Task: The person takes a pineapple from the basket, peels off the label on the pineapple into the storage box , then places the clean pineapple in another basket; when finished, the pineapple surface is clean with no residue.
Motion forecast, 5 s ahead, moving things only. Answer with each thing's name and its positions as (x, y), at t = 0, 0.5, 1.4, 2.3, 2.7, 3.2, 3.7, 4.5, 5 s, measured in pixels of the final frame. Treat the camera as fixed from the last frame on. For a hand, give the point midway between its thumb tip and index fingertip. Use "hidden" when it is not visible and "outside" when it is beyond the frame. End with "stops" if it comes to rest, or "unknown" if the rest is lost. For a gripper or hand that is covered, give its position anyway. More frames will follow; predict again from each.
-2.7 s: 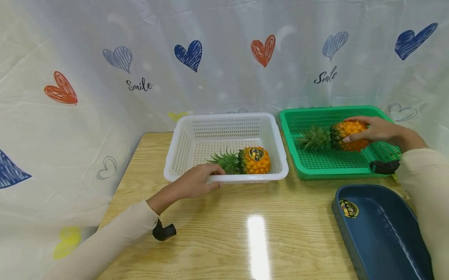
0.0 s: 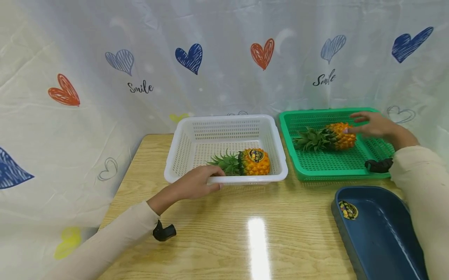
left hand: (223, 184) (223, 184) (223, 184) (223, 184) (223, 184) (222, 184) (202, 168) (182, 154) (177, 152)
right hand: (346, 123) (337, 112) (309, 126) (279, 143) (265, 144) (252, 148) (247, 149) (245, 152) (241, 155)

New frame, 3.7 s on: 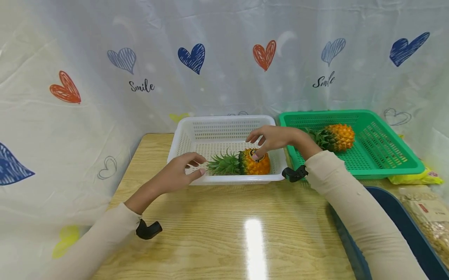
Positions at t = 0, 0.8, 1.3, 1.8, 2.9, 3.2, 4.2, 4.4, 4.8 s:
small pineapple: (243, 163) (243, 163) (243, 163) (243, 163) (243, 161) (242, 156) (250, 148) (255, 152) (264, 163)
round black and yellow label: (255, 156) (255, 156) (255, 156) (260, 156) (256, 153) (254, 146) (269, 136) (274, 140) (285, 151)
left hand: (204, 167) (183, 153) (178, 152) (179, 154) stops
right hand: (248, 149) (246, 151) (242, 155) (242, 158) (243, 156) (242, 152) (252, 143) (256, 146) (266, 156)

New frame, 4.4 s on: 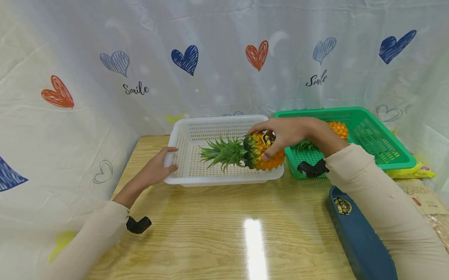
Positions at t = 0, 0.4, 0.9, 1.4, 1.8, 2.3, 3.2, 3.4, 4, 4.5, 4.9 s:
small pineapple: (250, 151) (259, 162) (272, 187) (279, 215) (278, 234) (270, 232) (267, 232) stops
round black and yellow label: (269, 138) (279, 149) (292, 174) (298, 202) (297, 222) (288, 224) (286, 225) stops
right hand: (252, 145) (261, 155) (273, 180) (280, 208) (281, 226) (272, 228) (269, 228) stops

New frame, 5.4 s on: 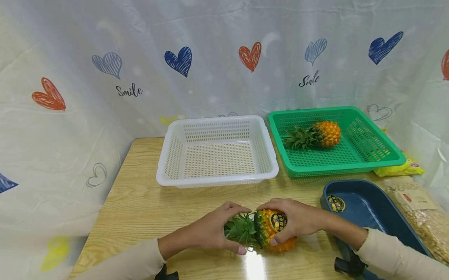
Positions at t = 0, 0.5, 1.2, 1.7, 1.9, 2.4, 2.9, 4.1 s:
round black and yellow label: (278, 222) (277, 218) (277, 216) (277, 216) (277, 217) (279, 220) (279, 220) (309, 212)
right hand: (261, 225) (262, 218) (271, 212) (271, 214) (272, 215) (277, 218) (279, 219) (308, 208)

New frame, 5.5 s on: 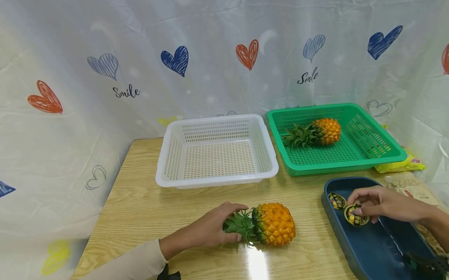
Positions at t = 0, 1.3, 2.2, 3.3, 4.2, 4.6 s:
round black and yellow label: (356, 215) (353, 225) (355, 228) stops
right hand: (352, 208) (349, 216) (349, 198) (293, 197) (262, 214) (262, 219)

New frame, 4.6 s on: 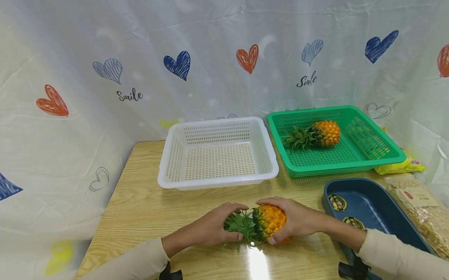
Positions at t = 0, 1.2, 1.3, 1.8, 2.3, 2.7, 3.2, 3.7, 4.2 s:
small pineapple: (261, 225) (272, 220) (274, 219) (294, 206) (314, 191) (330, 173) (337, 156) (345, 148) (347, 141)
left hand: (245, 222) (243, 216) (241, 212) (227, 186) (221, 173) (221, 180) (220, 183) stops
right hand: (262, 219) (275, 214) (278, 213) (299, 200) (318, 182) (330, 164) (341, 149) (346, 139) (349, 132)

